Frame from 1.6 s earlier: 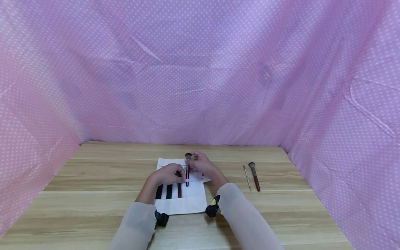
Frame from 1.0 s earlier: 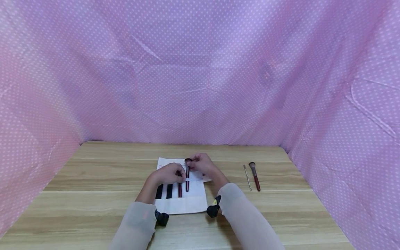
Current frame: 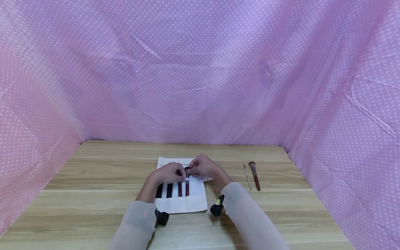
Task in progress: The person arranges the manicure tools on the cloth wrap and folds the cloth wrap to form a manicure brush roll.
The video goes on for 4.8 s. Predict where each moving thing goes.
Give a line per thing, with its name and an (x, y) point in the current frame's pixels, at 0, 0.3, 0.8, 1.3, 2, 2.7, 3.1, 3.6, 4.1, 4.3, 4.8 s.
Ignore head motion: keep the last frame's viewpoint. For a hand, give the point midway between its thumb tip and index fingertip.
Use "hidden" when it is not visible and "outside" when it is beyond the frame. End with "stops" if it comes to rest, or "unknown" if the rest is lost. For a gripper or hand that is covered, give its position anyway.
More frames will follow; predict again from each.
thin metal cuticle pusher: (248, 177) (248, 177) (248, 177) (248, 177) (248, 177) (245, 178) (246, 178) (241, 178) (235, 175) (231, 172) (217, 162)
left hand: (182, 181) (182, 181) (182, 181) (182, 181) (184, 179) (191, 181) stops
right hand: (186, 173) (186, 173) (191, 167) (216, 160) (244, 169) (240, 173) (240, 171) (234, 172) (229, 170) (226, 164) (214, 152)

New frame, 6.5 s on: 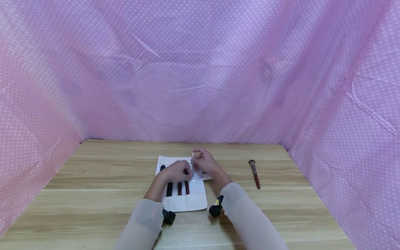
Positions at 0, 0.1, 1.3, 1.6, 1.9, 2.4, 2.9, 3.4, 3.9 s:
thin metal cuticle pusher: (193, 167) (193, 167) (193, 177) (193, 179) (193, 181) stops
right hand: (190, 157) (191, 158) (191, 164) (193, 167) (193, 171) (199, 164) (229, 158) (256, 165) (252, 168)

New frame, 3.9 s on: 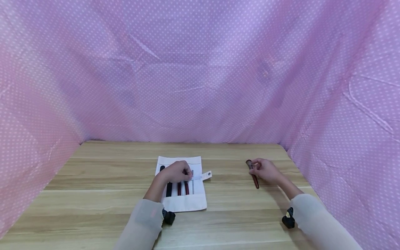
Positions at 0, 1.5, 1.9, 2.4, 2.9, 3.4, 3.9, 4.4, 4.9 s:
red-handled brush: (253, 174) (232, 163) (218, 157) (204, 155) (201, 159) (198, 163) (198, 168) (198, 173) (198, 178)
right hand: (251, 168) (227, 158) (213, 151) (201, 148) (201, 149) (197, 154) (196, 159) (196, 162) (197, 168)

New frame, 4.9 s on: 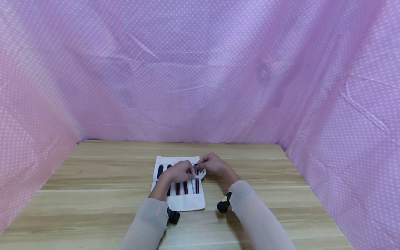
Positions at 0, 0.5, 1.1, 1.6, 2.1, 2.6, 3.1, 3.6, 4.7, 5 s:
left hand: (192, 178) (193, 178) (193, 176) (186, 167) (177, 162) (175, 166) (174, 167) (168, 171) (163, 180) (163, 190)
right hand: (196, 168) (196, 167) (200, 162) (203, 163) (195, 175) (185, 198) (183, 206) (195, 201) (199, 192) (203, 191)

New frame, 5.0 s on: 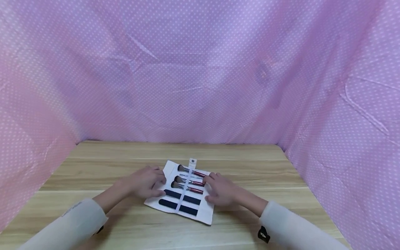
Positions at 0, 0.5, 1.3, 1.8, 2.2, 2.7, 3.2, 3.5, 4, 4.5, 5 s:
white cloth wrap: (185, 190) (192, 189) (200, 188) (199, 188) (200, 186) (199, 181) stops
left hand: (162, 191) (167, 199) (173, 198) (169, 209) (171, 204) (169, 187) (169, 186) (169, 186) (169, 185) (179, 184) (181, 188)
right hand: (202, 192) (208, 187) (216, 193) (223, 210) (224, 204) (223, 188) (221, 181) (224, 183) (224, 180) (217, 184) (216, 187)

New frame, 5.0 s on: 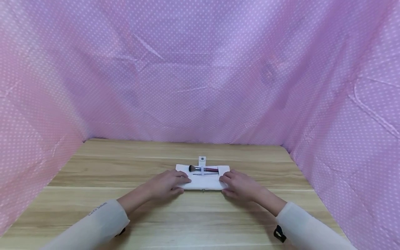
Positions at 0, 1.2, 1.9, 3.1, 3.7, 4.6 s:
left hand: (185, 187) (183, 166) (184, 167) (193, 169) stops
right hand: (220, 187) (218, 167) (218, 167) (218, 169) (214, 171) (203, 165)

